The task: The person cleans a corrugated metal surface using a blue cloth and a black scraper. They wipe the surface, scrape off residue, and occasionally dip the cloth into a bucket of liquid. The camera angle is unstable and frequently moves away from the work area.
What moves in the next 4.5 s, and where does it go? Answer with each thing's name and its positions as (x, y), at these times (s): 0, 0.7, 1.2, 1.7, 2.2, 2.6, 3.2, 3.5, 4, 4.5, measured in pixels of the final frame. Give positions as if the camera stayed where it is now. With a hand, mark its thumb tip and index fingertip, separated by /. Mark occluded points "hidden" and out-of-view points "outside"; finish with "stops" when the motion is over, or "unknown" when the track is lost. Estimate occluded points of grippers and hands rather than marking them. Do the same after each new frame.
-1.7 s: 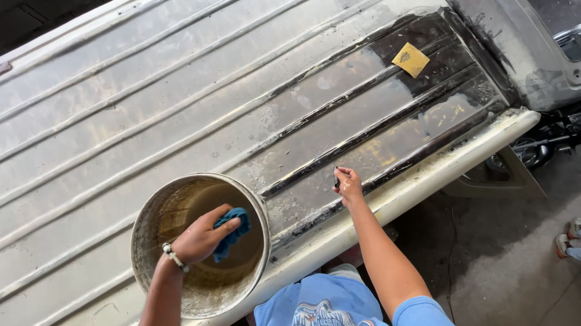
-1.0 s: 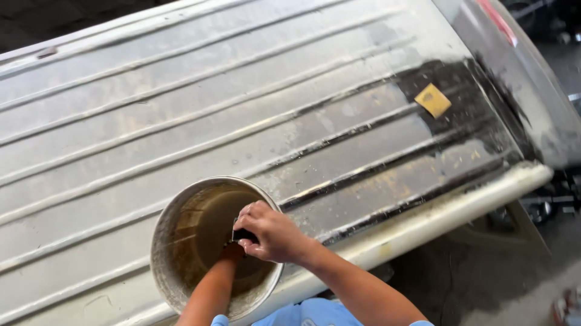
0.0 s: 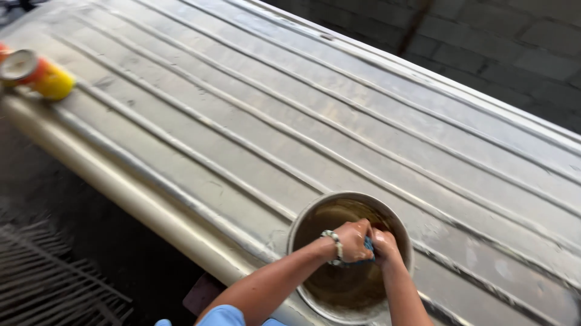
blue cloth: (369, 245) (346, 250) (357, 214) (423, 198) (448, 245) (442, 254) (498, 293) (499, 304) (475, 291) (473, 291)
small black scraper: hidden hidden hidden (451, 194) (419, 220) (404, 233) outside outside outside outside
left hand: (375, 254)/(370, 234) (375, 247)/(370, 243) (388, 235)/(375, 210) (423, 190)/(416, 176) (455, 252)/(447, 241) (446, 263)/(441, 253) (508, 299)/(499, 287) (511, 307)/(498, 294) (465, 302)/(483, 291) (465, 301)/(483, 293)
right hand: (367, 229)/(364, 233) (354, 213)/(353, 217) (359, 206)/(353, 202) (463, 198)/(459, 197) (429, 237)/(420, 231) (406, 239)/(404, 238) outside outside outside outside

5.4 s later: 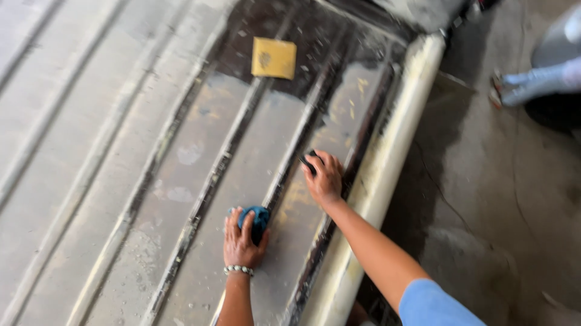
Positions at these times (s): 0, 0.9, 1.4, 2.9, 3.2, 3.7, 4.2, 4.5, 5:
small black scraper: (310, 163) (310, 162) (311, 161) (312, 157) (312, 157) (309, 159) (274, 182) stops
left hand: (266, 231)/(251, 211) (267, 230)/(253, 210) (268, 230)/(253, 209) (268, 224)/(255, 205) (265, 224)/(253, 206) (262, 228)/(250, 212) (258, 226)/(249, 212) stops
right hand: (304, 166)/(308, 158) (307, 167)/(311, 157) (307, 166)/(312, 156) (308, 161)/(313, 150) (306, 164)/(309, 154) (306, 166)/(311, 157) (272, 191)/(278, 185) (274, 197)/(276, 186) (280, 199)/(282, 187)

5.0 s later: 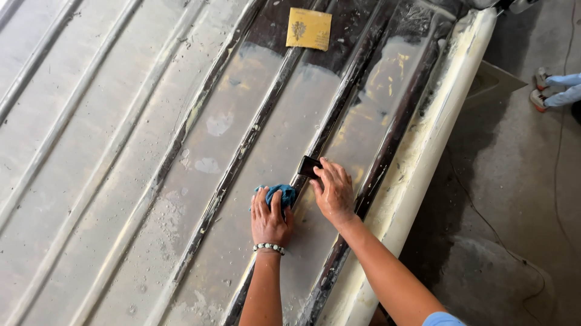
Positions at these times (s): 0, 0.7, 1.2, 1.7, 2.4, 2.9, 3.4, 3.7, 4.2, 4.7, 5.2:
blue cloth: (281, 197) (280, 195) (279, 197) (279, 196) (312, 180) stops
small black scraper: (310, 167) (316, 152) (338, 109) (352, 85) (333, 117) (348, 93) (356, 72) (347, 98) (357, 75) (352, 85) (345, 99)
left hand: (286, 206)/(278, 189) (286, 205)/(280, 187) (286, 207)/(279, 189) (284, 208)/(282, 190) (312, 192)/(322, 177) stops
right hand: (313, 182)/(316, 170) (323, 161)/(324, 165) (343, 121)/(343, 122) (354, 100)/(354, 103) (340, 123)/(341, 125) (351, 101)/(354, 100) (355, 87)/(358, 84) (351, 106)/(353, 104) (355, 91)/(357, 91) (352, 100)/(353, 97) (347, 109)/(349, 109)

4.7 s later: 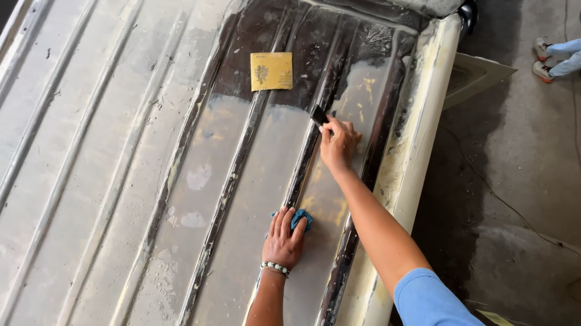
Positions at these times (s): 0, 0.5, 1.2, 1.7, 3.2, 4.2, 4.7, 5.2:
blue cloth: (298, 220) (297, 221) (298, 222) (299, 221) (299, 220) (286, 251) stops
small black scraper: (320, 116) (316, 131) (302, 178) (309, 155) (317, 129) (302, 172) (300, 179) (287, 214)
left hand: (299, 232)/(304, 217) (299, 234)/(304, 218) (301, 235)/(304, 219) (300, 232)/(305, 217) (298, 233)/(304, 216) (291, 260)/(290, 247) stops
right hand: (323, 130)/(324, 127) (320, 141)/(321, 141) (308, 188)/(311, 186) (316, 165)/(316, 168) (318, 145)/(321, 147) (305, 189)/(307, 193) (304, 191)/(308, 192) (299, 215)/(300, 220)

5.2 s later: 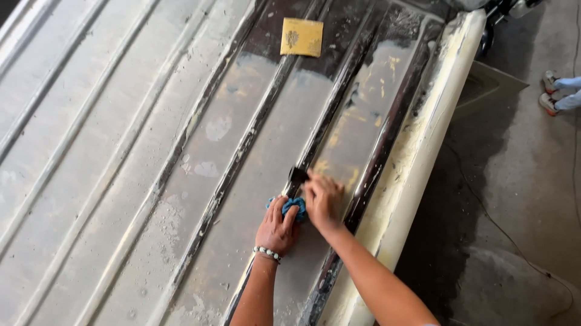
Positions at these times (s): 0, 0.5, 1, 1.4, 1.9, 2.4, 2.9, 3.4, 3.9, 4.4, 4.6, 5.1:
small black scraper: (299, 176) (309, 163) (323, 134) (326, 133) (328, 125) (335, 113) (308, 168) (349, 97) (347, 98) (298, 196) stops
right hand: (310, 178)/(311, 183) (315, 171)/(316, 172) (328, 146)/(330, 149) (329, 144)/(332, 147) (328, 139)/(332, 140) (338, 124)/(338, 125) (314, 177)/(317, 179) (353, 105)/(353, 105) (352, 105)/(354, 98) (308, 200)/(309, 201) (308, 204)/(311, 192) (324, 131)/(348, 112)

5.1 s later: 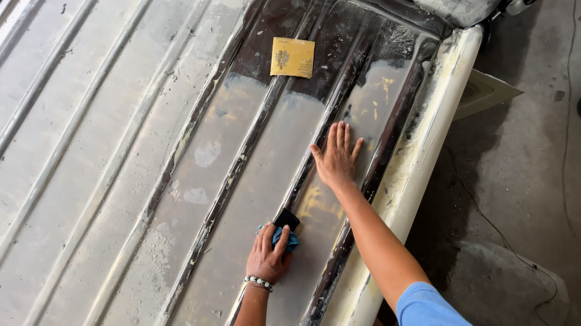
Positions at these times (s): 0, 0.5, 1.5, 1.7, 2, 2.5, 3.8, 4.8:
small black scraper: (287, 220) (287, 220) (287, 220) (287, 219) (293, 222) (331, 151) (337, 150) (316, 185)
left hand: (287, 251)/(287, 227) (287, 251)/(286, 226) (289, 254)/(283, 231) (284, 253)/(277, 233) (284, 253)/(277, 233) (286, 252)/(278, 233) stops
right hand: (311, 147)/(336, 124) (306, 160)/(328, 137) (289, 231)/(290, 211) (289, 234)/(286, 218) (288, 231)/(292, 217) (324, 159)/(327, 157) (327, 153)/(331, 153) (312, 184)/(316, 185)

